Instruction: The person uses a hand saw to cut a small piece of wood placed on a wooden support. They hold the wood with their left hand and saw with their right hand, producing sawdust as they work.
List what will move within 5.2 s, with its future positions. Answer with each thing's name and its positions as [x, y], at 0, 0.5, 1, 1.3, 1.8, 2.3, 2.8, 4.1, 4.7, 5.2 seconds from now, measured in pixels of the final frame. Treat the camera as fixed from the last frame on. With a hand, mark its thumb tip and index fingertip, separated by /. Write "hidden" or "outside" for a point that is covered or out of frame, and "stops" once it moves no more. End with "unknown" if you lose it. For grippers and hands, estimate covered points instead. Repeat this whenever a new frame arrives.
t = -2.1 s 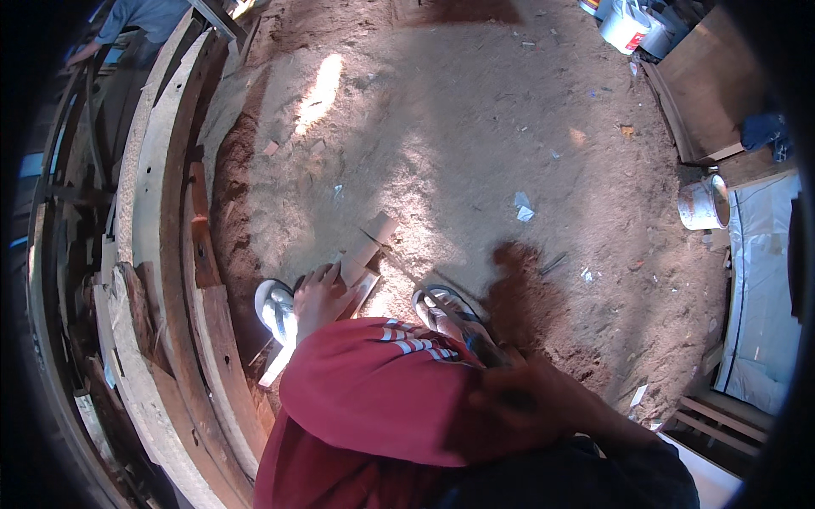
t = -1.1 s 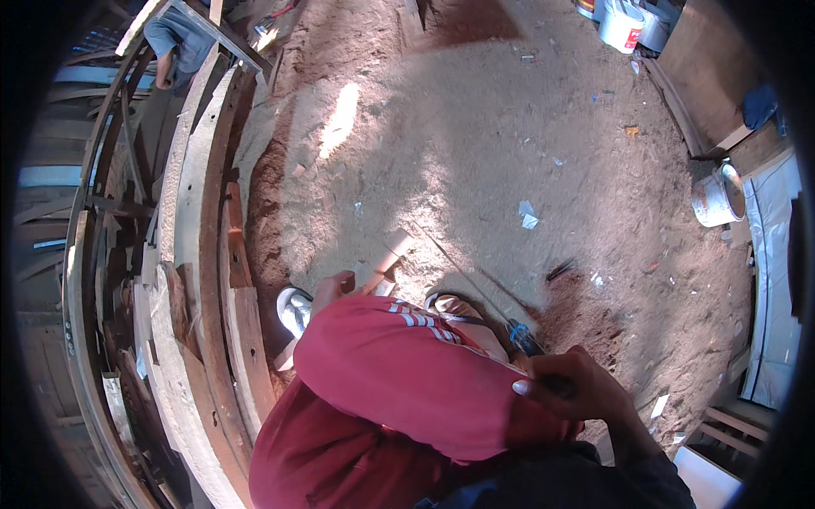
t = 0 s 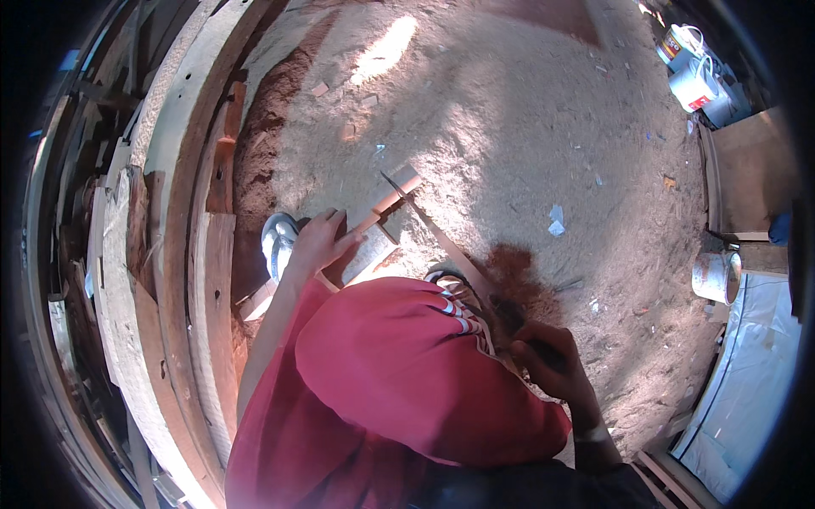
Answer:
hand saw with black and blue handle: [469, 270] [457, 270] [465, 261] [471, 245] [471, 229] [485, 102] [480, 23] [516, 273] [461, 291] [456, 285]
left hand: [355, 231]/[343, 217] [351, 232]/[339, 216] [345, 227]/[329, 218] [345, 228]/[326, 218] [350, 251]/[340, 232] [365, 199]/[359, 175] [644, 431]/[649, 399] [332, 254]/[321, 244] [343, 243]/[324, 228] [350, 251]/[330, 237]
right hand: [517, 346]/[521, 349] [492, 356]/[509, 355] [499, 363]/[499, 325] [519, 337]/[492, 290] [491, 227]/[514, 236] [494, 113]/[521, 122] [480, 28]/[493, 34] [528, 345]/[523, 339] [498, 375]/[499, 371] [500, 380]/[510, 379]

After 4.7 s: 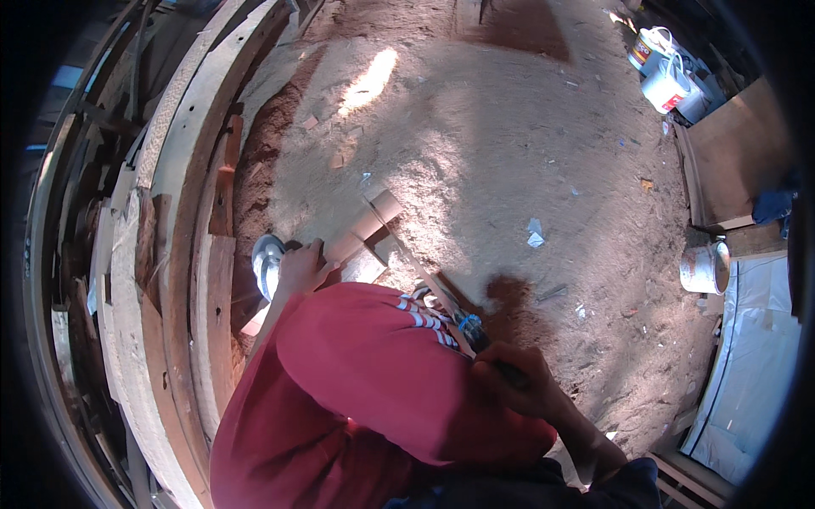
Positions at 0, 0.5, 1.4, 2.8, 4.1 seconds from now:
hand saw with black and blue handle: [441, 295] [435, 290] [438, 293] [433, 281] [426, 269]
narrow wooden strip: [329, 257] [332, 275] [327, 266] stops
right hand: [480, 372]/[481, 368] [481, 375]/[490, 374] [480, 368]/[507, 376] [486, 359]/[509, 371] [480, 341]/[500, 354]

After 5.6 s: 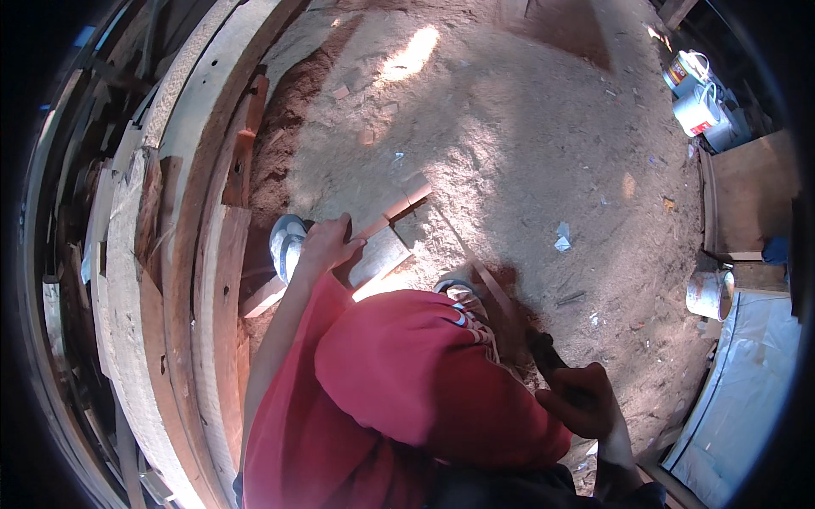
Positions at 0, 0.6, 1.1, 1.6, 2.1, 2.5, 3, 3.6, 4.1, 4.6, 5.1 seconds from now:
hand saw with black and blue handle: [504, 305] [487, 288] [491, 281] [480, 268] [475, 273] [474, 270] [487, 282] [479, 277] [452, 267] [465, 278] [472, 275]
right hand: [534, 397]/[544, 379] [519, 374]/[535, 367] [525, 364]/[538, 355] [505, 352]/[523, 363] [501, 353]/[523, 364] [502, 346]/[521, 352] [514, 355]/[529, 355] [505, 349]/[528, 360] [473, 344]/[499, 359] [503, 364]/[532, 377] [524, 370]/[545, 384]

